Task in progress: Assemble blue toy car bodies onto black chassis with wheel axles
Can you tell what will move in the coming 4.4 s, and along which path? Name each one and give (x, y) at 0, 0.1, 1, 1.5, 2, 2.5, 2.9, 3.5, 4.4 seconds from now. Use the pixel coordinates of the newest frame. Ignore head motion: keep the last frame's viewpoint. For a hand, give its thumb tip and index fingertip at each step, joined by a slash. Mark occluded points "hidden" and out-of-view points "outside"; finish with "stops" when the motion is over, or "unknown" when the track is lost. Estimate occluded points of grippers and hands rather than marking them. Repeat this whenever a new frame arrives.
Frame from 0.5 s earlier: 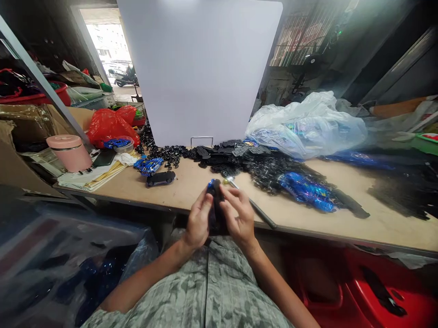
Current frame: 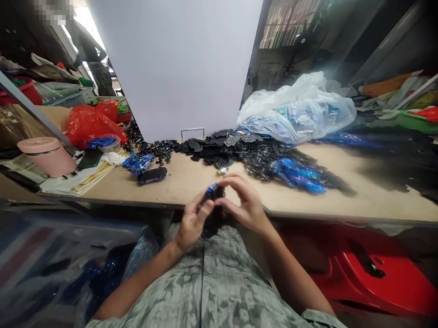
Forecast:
blue toy car body: (211, 192) (211, 193) (213, 193) (198, 197) (203, 183) (215, 171) (212, 181) (212, 183) (211, 179)
black toy car chassis with axles: (215, 208) (215, 208) (215, 214) (203, 195) (200, 191) (193, 190) (197, 196) (196, 197) (203, 199)
left hand: (212, 200)/(218, 188) (213, 203)/(217, 189) (213, 199)/(219, 193) (203, 183)/(206, 183) (194, 178)/(205, 176) (181, 182)/(196, 177) (188, 187)/(205, 184) (190, 186)/(205, 187) (195, 189)/(210, 187)
right hand: (216, 200)/(218, 186) (217, 201)/(220, 188) (218, 189)/(216, 187) (202, 216)/(205, 188) (203, 194)/(206, 179) (218, 178)/(218, 172) (207, 187)/(204, 182) (220, 197)/(215, 190) (213, 190)/(209, 184)

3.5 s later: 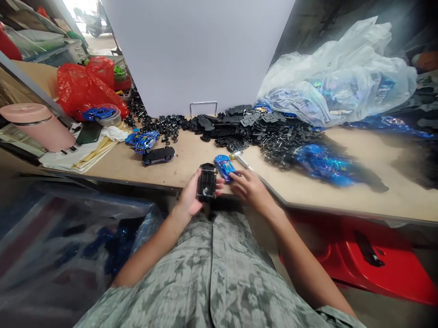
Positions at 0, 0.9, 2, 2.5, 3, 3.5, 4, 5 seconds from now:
blue toy car body: (225, 168) (226, 164) (216, 180) (211, 180) (211, 181) (211, 182) stops
black toy car chassis with axles: (207, 182) (215, 186) (209, 183) (206, 186) stops
left hand: (200, 170)/(217, 172) (206, 173)/(223, 172) (202, 167)/(224, 167) (199, 168)/(223, 170) (198, 169)/(224, 173) (199, 169)/(224, 173) (219, 179)/(224, 179) (221, 181)/(227, 182)
right hand: (233, 184)/(228, 175) (227, 176)/(223, 169) (229, 204)/(219, 199) (222, 204)/(210, 197) (221, 203)/(209, 197) (221, 204)/(209, 198) (225, 209)/(211, 201) (226, 208)/(215, 207)

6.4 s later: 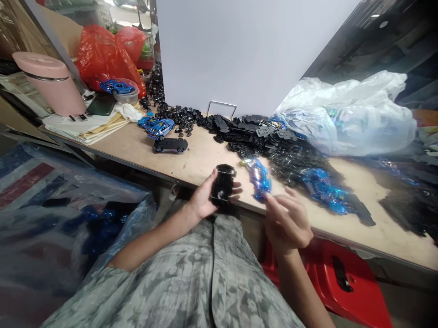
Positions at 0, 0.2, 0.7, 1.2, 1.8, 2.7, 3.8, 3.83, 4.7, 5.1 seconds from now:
blue toy car body: (259, 179) (254, 180) (256, 181) (233, 186) (229, 186) (233, 188) (237, 187) stops
left hand: (214, 171)/(236, 173) (214, 171)/(235, 175) (216, 169)/(236, 177) (217, 170)/(238, 176) (217, 171)/(240, 181) (242, 191)/(243, 190) (226, 175)/(250, 184) (225, 175)/(251, 184) (237, 180)/(245, 183) (244, 186)/(244, 183)
right hand: (264, 203)/(264, 199) (262, 203)/(260, 197) (262, 201)/(260, 195) (239, 213)/(231, 209) (234, 212)/(225, 206) (239, 213)/(238, 204) (242, 217)/(232, 203) (243, 217)/(232, 204) (240, 216)/(231, 206) (238, 213)/(232, 206)

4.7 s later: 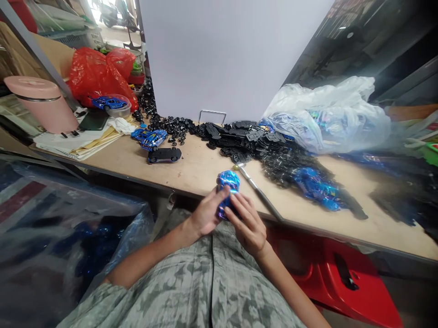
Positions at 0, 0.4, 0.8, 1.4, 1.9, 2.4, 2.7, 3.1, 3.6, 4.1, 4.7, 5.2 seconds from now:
blue toy car body: (227, 190) (228, 190) (227, 191) (226, 188) (225, 186) (227, 185) (228, 183) (228, 182) (226, 182) (224, 181) (220, 179) (216, 183)
black toy car chassis with axles: hidden hidden hidden hidden (225, 183) (226, 181) (226, 180) (225, 178) (222, 178) (221, 178) (219, 177) (225, 174)
left hand: (229, 185)/(238, 188) (236, 191)/(237, 188) (237, 193)/(236, 187) (234, 193)/(234, 190) (230, 194)/(228, 186) (230, 184)/(224, 182) (230, 183)/(224, 183) (227, 182)/(223, 179) (225, 183)/(222, 180) (225, 183)/(220, 179) (224, 182)/(218, 177) (223, 175)/(222, 171)
right hand: (236, 221)/(226, 211) (234, 218)/(226, 211) (237, 218)/(229, 210) (231, 219)/(226, 210) (231, 189)/(231, 182) (230, 188)/(230, 182) (231, 185)/(231, 184) (232, 184)/(228, 180) (229, 186)/(224, 178) (227, 186)/(223, 177) (224, 182)/(219, 177) (225, 189)/(222, 187)

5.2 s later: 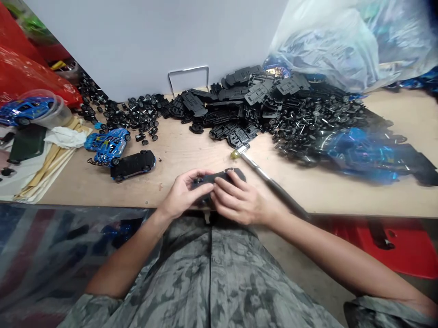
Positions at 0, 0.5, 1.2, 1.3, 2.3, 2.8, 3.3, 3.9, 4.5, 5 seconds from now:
blue toy car body: (205, 199) (214, 192) (220, 190) (220, 191) hidden hidden hidden hidden (255, 186) (242, 173)
black toy car chassis with axles: (216, 180) (215, 197) (221, 195) (221, 196) (228, 186) (227, 190) (228, 193) (226, 190) (242, 179) (202, 169)
small hammer with yellow tip: (270, 180) (270, 180) (270, 180) (270, 180) (270, 180) (295, 195) (277, 203) (285, 196) (282, 180) (282, 180)
left hand: (213, 186)/(212, 175) (218, 199)/(222, 187) (221, 197)/(219, 189) (220, 198)/(219, 191) (219, 193)/(229, 178) (225, 197)/(226, 181) (225, 197)/(224, 183) (225, 199)/(222, 182) (252, 193)/(239, 172) (203, 163)/(204, 161)
right hand: (219, 205)/(215, 202) (229, 196)/(222, 188) (230, 194)/(227, 184) (230, 196)/(226, 184) (244, 177)/(248, 179) (306, 220)/(295, 202) (290, 226)/(279, 205) (299, 226)/(293, 201) (257, 183)/(245, 169) (252, 155)/(232, 160)

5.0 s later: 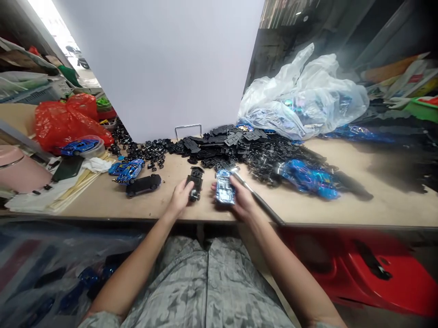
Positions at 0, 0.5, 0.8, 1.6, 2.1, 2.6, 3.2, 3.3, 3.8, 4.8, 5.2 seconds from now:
blue toy car body: (224, 188) (215, 180) (212, 190) (220, 192) (218, 199) (217, 199) (204, 190) (205, 188) stops
black toy car chassis with axles: (196, 183) (195, 182) (187, 183) (180, 185) (180, 185) (180, 185) (180, 185) (180, 185) (185, 183) (205, 218) (204, 218)
left hand: (197, 180)/(198, 181) (194, 179)/(193, 172) (186, 182)/(190, 177) (211, 183)/(212, 182) (211, 185)/(212, 185) (212, 184)/(215, 180) (202, 179)/(210, 177) (203, 181)/(211, 179) (191, 186)/(182, 178) (214, 213)/(214, 204) (204, 201)/(210, 201)
right hand: (229, 174)/(217, 179) (215, 186)/(216, 166) (215, 195)/(213, 176) (222, 175)/(211, 178) (216, 180)/(208, 181) (216, 180)/(207, 180) (208, 199)/(203, 178) (206, 204)/(203, 180) (224, 201)/(218, 194) (220, 214)/(211, 207) (222, 207)/(213, 198)

